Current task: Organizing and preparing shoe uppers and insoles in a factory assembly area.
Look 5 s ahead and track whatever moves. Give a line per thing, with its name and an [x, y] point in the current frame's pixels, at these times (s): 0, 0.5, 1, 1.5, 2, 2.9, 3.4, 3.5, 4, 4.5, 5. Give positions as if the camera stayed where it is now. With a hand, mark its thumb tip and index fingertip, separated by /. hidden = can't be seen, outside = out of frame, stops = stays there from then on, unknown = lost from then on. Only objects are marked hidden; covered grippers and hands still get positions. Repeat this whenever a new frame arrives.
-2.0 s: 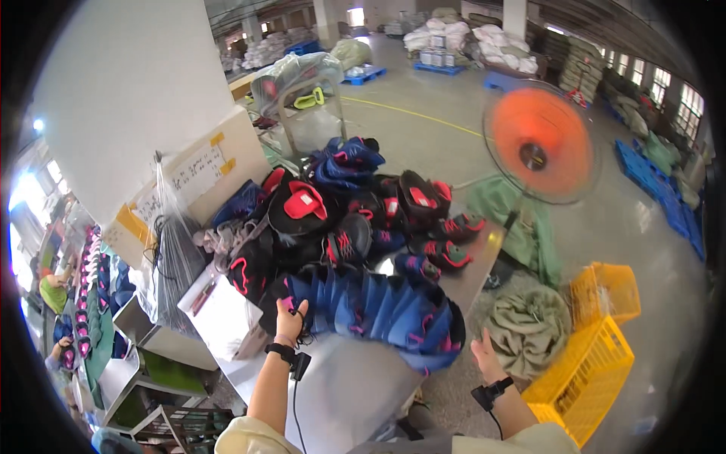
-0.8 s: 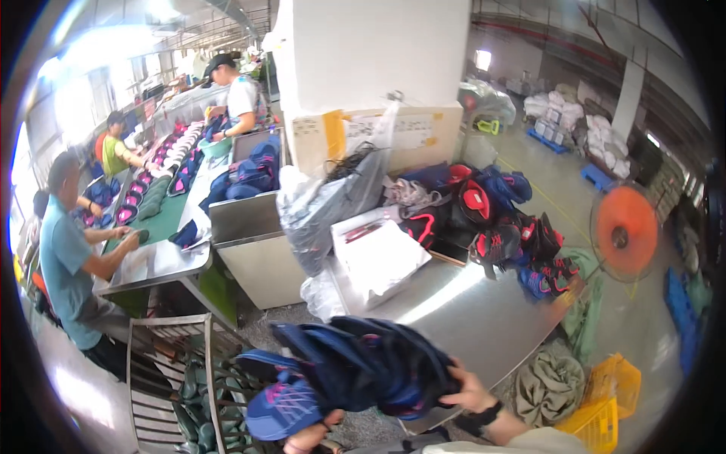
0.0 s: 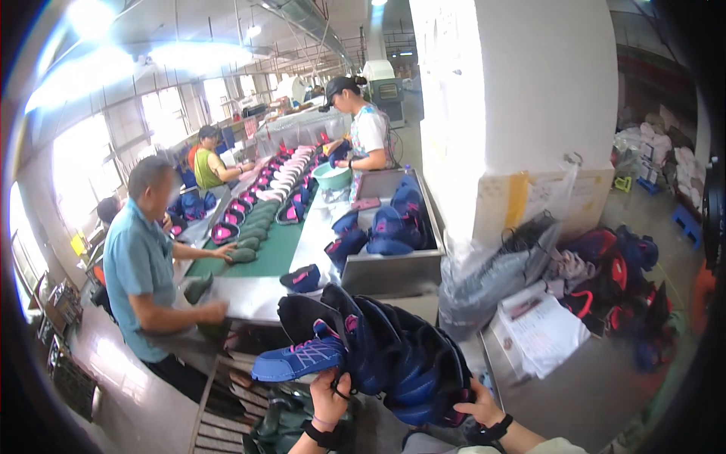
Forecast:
stack of navy shoe uppers: [374, 354] [293, 226] [321, 215] [303, 219] [357, 224] [353, 236] stops
small black tool: hidden hidden hidden hidden hidden hidden [353, 259] [356, 265] [346, 282] [344, 270] [342, 261]
left hand: [346, 377]/[341, 376] [254, 269]/[254, 250] [285, 224]/[289, 227] [268, 229]/[273, 233] [347, 220]/[347, 218] [356, 219]/[358, 218] [350, 246]/[354, 241] [351, 251]/[354, 246] [348, 275]/[348, 272] [347, 270]/[344, 265] [344, 260]/[340, 250]
right hand: [454, 410]/[453, 383] [363, 274]/[368, 244] [352, 243]/[353, 220] [334, 234]/[325, 218] [371, 239]/[376, 229] [347, 237]/[340, 216] [353, 276]/[347, 264] [358, 280]/[353, 266] [355, 294]/[350, 294] [348, 281]/[339, 279] [347, 265]/[340, 263]

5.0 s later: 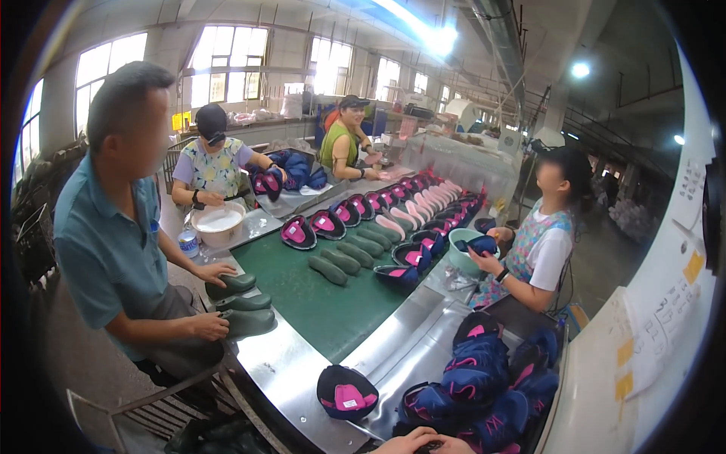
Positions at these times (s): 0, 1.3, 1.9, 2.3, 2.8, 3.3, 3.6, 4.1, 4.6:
navy shoe upper with pink lining: [347, 393] [347, 393] [347, 393] [347, 393] [347, 393] [347, 393] [347, 393] [335, 394] [369, 365]
small black tool: [429, 447] [406, 425] hidden hidden hidden [400, 425] [396, 425] [324, 427] [355, 388]
left hand: outside/[439, 438] [415, 436]/[413, 431] [415, 433]/[414, 431] [414, 432]/[415, 430] [407, 431]/[412, 430] [409, 427]/[407, 432] [402, 428]/[405, 427] [328, 434]/[329, 415] [361, 391]/[360, 384]
right hand: [430, 451]/[425, 438] [425, 421]/[422, 420] [423, 426]/[423, 423] [421, 426]/[422, 424] [416, 432]/[418, 430] [417, 427]/[419, 425] [414, 431]/[412, 428] [457, 446]/[458, 437] outside/[473, 446]

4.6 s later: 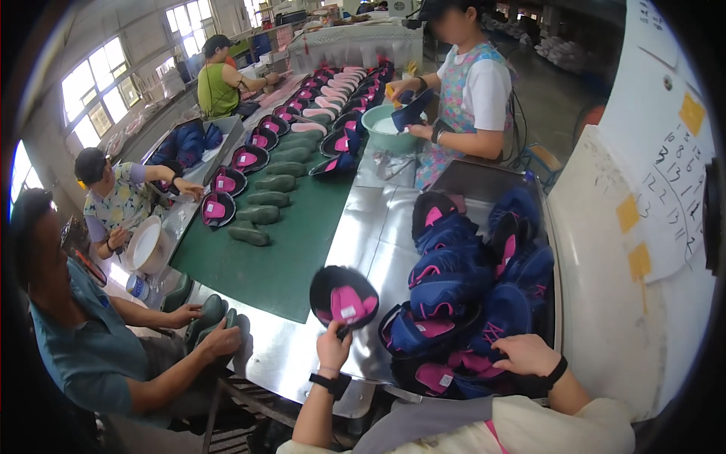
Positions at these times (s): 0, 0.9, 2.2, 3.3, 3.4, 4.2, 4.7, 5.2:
navy shoe upper with pink lining: [344, 299] [376, 272] hidden hidden hidden hidden hidden hidden
small black tool: [343, 331] [375, 381] [383, 397] outside outside outside outside outside
left hand: [350, 332]/[345, 325] [383, 383]/[383, 371] [398, 401]/[396, 385] outside outside outside outside outside
right hand: [496, 366]/[497, 349] [500, 369]/[521, 326] [472, 403]/[484, 376] outside outside outside outside outside

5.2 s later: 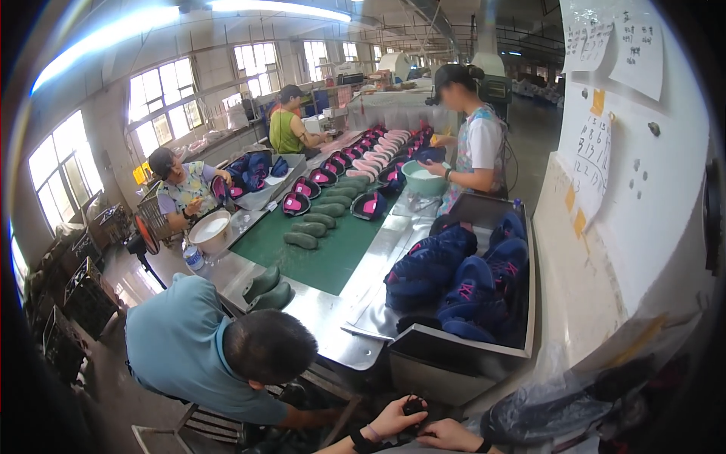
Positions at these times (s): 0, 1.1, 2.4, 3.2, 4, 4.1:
right hand: [420, 436]/[422, 433] [422, 434]/[426, 436] [428, 424]/[431, 421] [430, 423]/[433, 421] stops

